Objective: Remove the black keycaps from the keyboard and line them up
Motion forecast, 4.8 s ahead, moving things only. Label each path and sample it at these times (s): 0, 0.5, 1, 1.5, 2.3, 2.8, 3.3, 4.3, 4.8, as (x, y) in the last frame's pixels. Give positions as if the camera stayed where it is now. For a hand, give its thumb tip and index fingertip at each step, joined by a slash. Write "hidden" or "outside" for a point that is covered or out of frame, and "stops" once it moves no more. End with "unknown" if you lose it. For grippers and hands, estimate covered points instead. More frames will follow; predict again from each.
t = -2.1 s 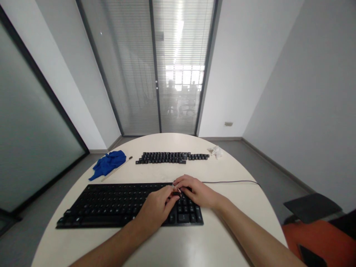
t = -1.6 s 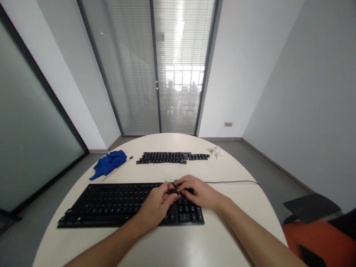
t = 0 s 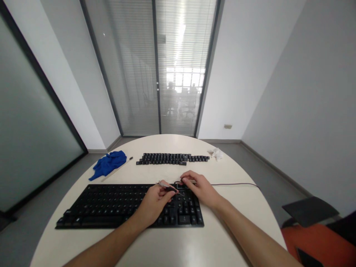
wire keycap puller with black handle: (170, 189) (170, 190) (171, 191) (171, 191) (173, 191) (176, 192) (179, 196) (170, 188) (171, 189)
small black keycap: (181, 182) (200, 167) (202, 163) stops
left hand: (176, 191)/(176, 191) (176, 193)/(177, 194) (176, 194)/(178, 195) (177, 193)/(179, 195) (177, 194)/(179, 195) (178, 196)/(180, 194) (182, 202)/(184, 201) (178, 191)/(175, 191) (176, 192)/(179, 192)
right hand: (184, 179)/(181, 179) (202, 167)/(200, 167) (204, 163)/(202, 162) (204, 164)/(202, 161) (196, 192)/(192, 184) (193, 195)/(188, 187) (190, 195)/(185, 186) (184, 201)/(180, 196) (180, 193)/(175, 191)

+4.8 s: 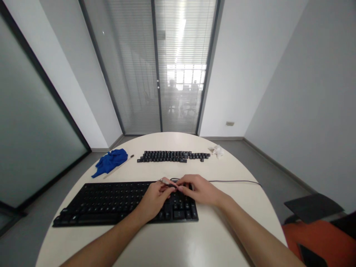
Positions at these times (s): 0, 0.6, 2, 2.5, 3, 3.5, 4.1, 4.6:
small black keycap: (182, 185) (189, 173) (206, 160) (206, 160) (206, 160) (206, 160) hidden hidden
right hand: (179, 189)/(175, 188) (191, 172)/(189, 172) (210, 163)/(207, 161) (210, 162)/(207, 158) (209, 163)/(205, 158) (209, 162)/(206, 158) (205, 164)/(203, 163) (205, 163)/(203, 163)

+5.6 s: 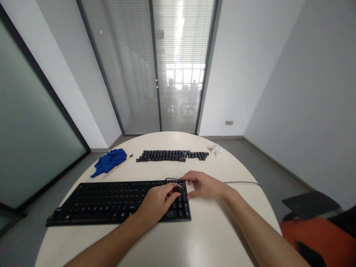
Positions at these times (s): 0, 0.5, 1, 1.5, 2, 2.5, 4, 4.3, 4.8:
wire keycap puller with black handle: (177, 189) (170, 185) (171, 185) (168, 183) (171, 190) (172, 191) (171, 185) (171, 183) (176, 175)
small black keycap: hidden (178, 194) (180, 188) (179, 186) (187, 174) (211, 158) hidden (207, 158) (207, 158)
left hand: (178, 193)/(181, 189) (175, 189)/(176, 188) (174, 187)/(176, 188) (172, 186)/(176, 186) (174, 191)/(180, 194) (174, 192)/(180, 195) (174, 188)/(177, 189) (175, 186)/(177, 186) (181, 178)/(181, 179)
right hand: (189, 199)/(180, 181) (183, 205)/(178, 195) (180, 193)/(176, 187) (179, 191)/(176, 186) (189, 177)/(187, 172) (211, 159)/(210, 156) (205, 160)/(203, 157) (191, 179)/(187, 179) (191, 183)/(184, 182)

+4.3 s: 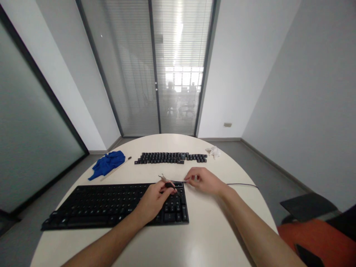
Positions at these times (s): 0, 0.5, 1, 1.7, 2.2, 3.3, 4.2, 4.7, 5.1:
wire keycap puller with black handle: (169, 185) (174, 177) (178, 179) (184, 194) (180, 187) (172, 178) (175, 188) stops
long black keycap: hidden hidden hidden hidden hidden (181, 184) (194, 163) (215, 158) (211, 159)
left hand: (173, 188)/(175, 188) (179, 180)/(179, 180) (180, 184)/(184, 178) (185, 196)/(186, 197) (183, 190)/(182, 195) (177, 180)/(179, 179) (181, 189)/(185, 188) stops
right hand: (189, 181)/(185, 181) (189, 184)/(182, 184) (188, 184)/(182, 184) (189, 185)/(185, 186) (186, 186)/(182, 186) (182, 182)/(176, 179) (195, 159)/(193, 158) (214, 160)/(214, 155) (212, 161)/(210, 159)

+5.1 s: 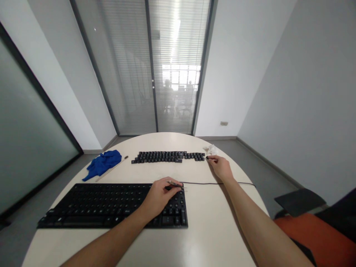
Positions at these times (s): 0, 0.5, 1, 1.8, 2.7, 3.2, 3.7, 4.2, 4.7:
black keyboard: (116, 205) (116, 205) (116, 205) (116, 205) (113, 206) (169, 202) (187, 202) (200, 198) (212, 193)
wire keycap puller with black handle: (172, 186) (174, 186) (173, 187) (173, 186) (143, 163) (142, 163) (143, 167) (143, 170) (153, 174)
left hand: (179, 188)/(182, 187) (179, 187)/(182, 187) (179, 188)/(182, 188) (179, 188)/(182, 188) (147, 164)/(148, 162) (145, 164)/(147, 163) (146, 170)/(149, 169) (147, 174)/(148, 173) (157, 179)/(158, 174)
right hand: (210, 160)/(208, 158) (212, 163)/(209, 159) (209, 160)/(207, 157) (208, 159)/(207, 158) (153, 235)/(149, 190) (208, 225)/(192, 189) (174, 224)/(167, 180) (164, 223)/(156, 183) (173, 211)/(163, 178)

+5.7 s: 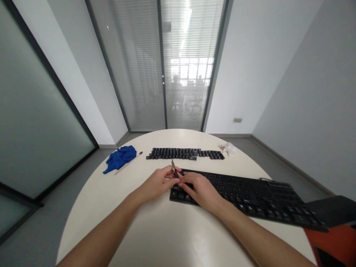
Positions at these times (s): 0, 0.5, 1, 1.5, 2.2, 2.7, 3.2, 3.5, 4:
wire keycap puller with black handle: (176, 173) (165, 174) (167, 179) (175, 181) (167, 175) (167, 170) (170, 168) (164, 167) (176, 191)
wide black keycap: hidden hidden hidden hidden (176, 184) (177, 180) (179, 177) (181, 173) (183, 171)
left hand: (178, 179)/(182, 171) (170, 181)/(171, 176) (171, 187)/(173, 181) (180, 190)/(183, 185) (173, 181)/(171, 177) (172, 173)/(172, 168) (177, 174)/(175, 170) (171, 170)/(170, 168) (177, 195)/(185, 198)
right hand: (181, 184)/(179, 186) (181, 185)/(178, 186) (182, 182)/(178, 183) (183, 180)/(178, 181) (179, 190)/(176, 188) (182, 181)/(179, 180) (183, 177)/(180, 177) (187, 173)/(183, 174) (187, 171)/(187, 169)

